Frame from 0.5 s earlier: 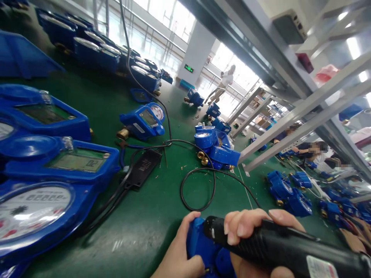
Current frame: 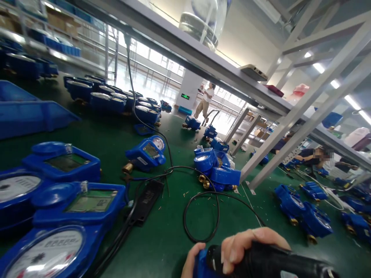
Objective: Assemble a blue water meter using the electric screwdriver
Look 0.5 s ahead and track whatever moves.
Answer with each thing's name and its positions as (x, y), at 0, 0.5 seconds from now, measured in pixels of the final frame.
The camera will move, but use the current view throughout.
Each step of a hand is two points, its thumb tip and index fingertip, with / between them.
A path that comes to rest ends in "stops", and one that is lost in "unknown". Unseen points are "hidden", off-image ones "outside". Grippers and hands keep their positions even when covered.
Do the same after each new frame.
black electric screwdriver: (272, 263) (279, 276)
right hand: (264, 246)/(236, 267) outside/(276, 238)

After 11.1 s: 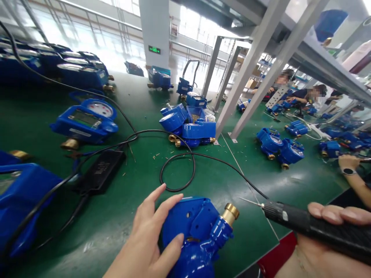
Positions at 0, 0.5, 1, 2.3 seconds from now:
blue water meter with brass fittings: (194, 239) (192, 246) (191, 247) (162, 248)
left hand: (176, 226)/(177, 197) (177, 218)/(168, 199) (163, 211)/(168, 197) (116, 240)/(166, 216)

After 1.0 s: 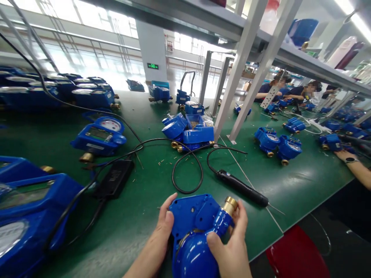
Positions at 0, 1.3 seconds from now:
blue water meter with brass fittings: (197, 238) (171, 236)
left hand: (171, 207)/(175, 197) (134, 230)/(173, 213)
right hand: (218, 230)/(240, 205) outside/(159, 204)

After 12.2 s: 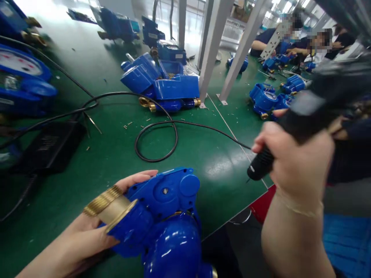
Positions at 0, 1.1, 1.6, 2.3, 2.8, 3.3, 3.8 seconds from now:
blue water meter with brass fittings: (163, 225) (101, 250) (91, 243) (83, 238) outside outside outside
black electric screwdriver: (293, 127) (212, 162) (212, 162) (212, 162) (212, 162) hidden hidden
blue meter cover with display window: hidden (88, 214) (80, 218) (72, 222) (28, 267) (59, 203) (178, 174)
right hand: (269, 132)/(273, 115) (139, 274)/(156, 179) unknown

